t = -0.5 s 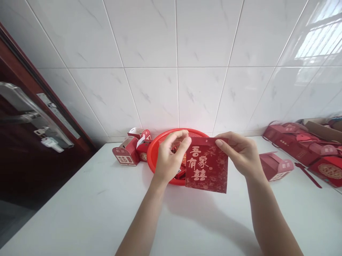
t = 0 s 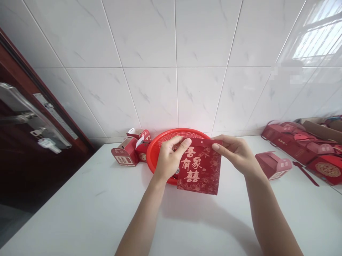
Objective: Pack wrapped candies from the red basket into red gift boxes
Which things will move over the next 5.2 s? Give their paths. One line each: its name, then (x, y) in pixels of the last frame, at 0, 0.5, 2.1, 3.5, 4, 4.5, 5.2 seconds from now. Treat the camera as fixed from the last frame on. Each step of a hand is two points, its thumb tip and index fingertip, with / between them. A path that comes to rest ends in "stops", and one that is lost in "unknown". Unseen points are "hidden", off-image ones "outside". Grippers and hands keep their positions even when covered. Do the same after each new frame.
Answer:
flat red gift bag with gold characters: (200, 166) (274, 136) (279, 162) stops
red gift box with white interior and cord handles: (125, 154) (125, 154) (125, 154) (125, 154) (125, 155) (114, 166) (154, 206)
left hand: (193, 138)/(187, 153) (186, 136)/(186, 140) (178, 141)/(181, 144) (124, 136)/(126, 135) (123, 149)/(126, 150) (108, 165)/(109, 154) (150, 206)/(154, 168)
right hand: (211, 144)/(206, 146) (298, 126)/(300, 120) (288, 156)/(291, 156) unknown

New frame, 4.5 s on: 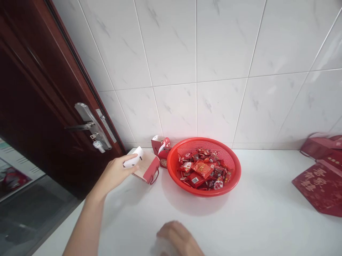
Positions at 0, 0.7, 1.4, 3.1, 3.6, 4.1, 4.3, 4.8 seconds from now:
red gift box with white interior and cord handles: (144, 166) (176, 205) (184, 220) (199, 233) (198, 221) stops
left hand: (138, 165)/(139, 155) (171, 206)/(176, 172) (179, 234)/(176, 189) outside/(179, 199) (184, 185)/(186, 169) (214, 168)/(212, 150) (211, 167)/(210, 155) (209, 158)/(213, 152)
right hand: (161, 253)/(159, 229) (197, 201)/(190, 166) (212, 233)/(190, 211) (225, 228)/(202, 203) (222, 185)/(213, 183) (218, 160)/(216, 158) (222, 154)/(221, 153) (223, 153)/(223, 151)

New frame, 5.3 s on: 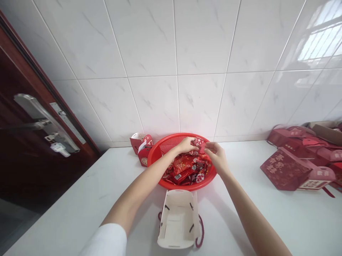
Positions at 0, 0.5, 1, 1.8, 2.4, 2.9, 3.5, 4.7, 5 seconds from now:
bunch of red and white wrapped candies: (199, 144) (200, 145) (200, 145) (201, 146) (202, 147) (203, 146) (203, 148) (207, 144) (210, 146)
left hand: (200, 150)/(201, 145) (202, 154)/(203, 147) (202, 150)/(201, 148) (201, 149)/(203, 148) (202, 147)/(200, 148) (203, 146)/(200, 148) (204, 148)/(202, 148) (197, 139)/(199, 145) (190, 156)/(194, 153)
right hand: (204, 148)/(205, 145) (200, 146)/(203, 152) (200, 147)/(201, 150) (202, 148)/(203, 146) (202, 149)/(204, 144) (203, 147)/(203, 146) (202, 147)/(203, 150) (209, 140)/(211, 146) (211, 140)/(213, 146)

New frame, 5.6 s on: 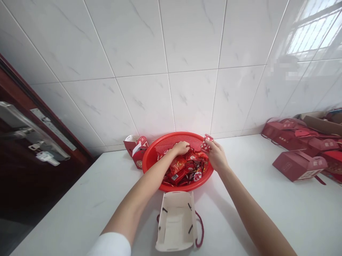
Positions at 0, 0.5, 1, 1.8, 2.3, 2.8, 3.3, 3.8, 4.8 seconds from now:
left hand: (192, 149)/(191, 147) (196, 133)/(192, 139) (196, 130)/(197, 135) (198, 141)/(199, 137) (186, 138)/(185, 140) (180, 145)/(178, 144) (176, 145)/(173, 146) (188, 149)/(187, 146) (189, 139)/(187, 142)
right hand: (204, 138)/(204, 141) (201, 139)/(199, 138) (199, 138)/(199, 139) (196, 143)/(199, 139) stops

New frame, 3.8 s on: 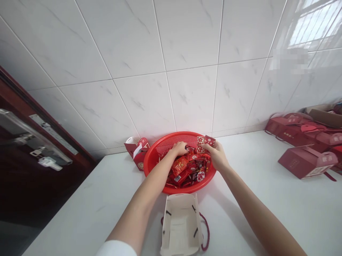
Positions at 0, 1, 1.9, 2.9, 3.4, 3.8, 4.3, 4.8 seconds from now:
bunch of red and white wrapped candies: (206, 143) (205, 143) (203, 142) (208, 140) (209, 140) (203, 145) (199, 148) (199, 148)
orange-red wrapped candy with gold print: hidden hidden hidden (201, 153) (193, 149) (185, 146) (179, 148) (177, 149)
left hand: (190, 149)/(189, 146) (191, 139)/(189, 142) (194, 139)/(194, 139) (201, 160)/(206, 155) (195, 147)/(197, 148) (187, 143)/(189, 139) (176, 146)/(176, 142) (175, 145)/(177, 143)
right hand: (200, 144)/(201, 142) (199, 144)/(200, 142) (198, 143)/(198, 142) (205, 139)/(207, 139) (204, 140)/(207, 139) (198, 142)/(199, 143) (193, 145)/(194, 144) (194, 145)/(190, 142)

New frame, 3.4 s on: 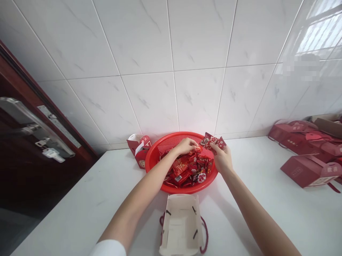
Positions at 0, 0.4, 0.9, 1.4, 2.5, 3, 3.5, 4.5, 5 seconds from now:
bunch of red and white wrapped candies: (213, 142) (207, 146) (203, 149) (203, 149) (207, 150) (203, 154) (200, 154) (201, 156) (206, 154)
orange-red wrapped candy with gold print: (196, 149) (188, 146) (182, 147) (181, 148) (183, 153) (178, 152) (178, 152) (179, 156) (184, 157)
left hand: (197, 148)/(199, 149) (190, 143)/(192, 139) (180, 146)/(180, 141) (180, 145)/(181, 143) (187, 155)/(183, 144) (185, 154)/(183, 144) (186, 155)/(182, 141) (189, 157)/(188, 160) (182, 148)/(188, 154)
right hand: (208, 141)/(210, 141) (202, 143)/(202, 144) (198, 146)/(197, 145) (199, 145)/(194, 143) (203, 149)/(201, 147) (198, 151)/(194, 149) (195, 151)/(193, 152) (194, 154)/(193, 153) (201, 151)/(197, 148)

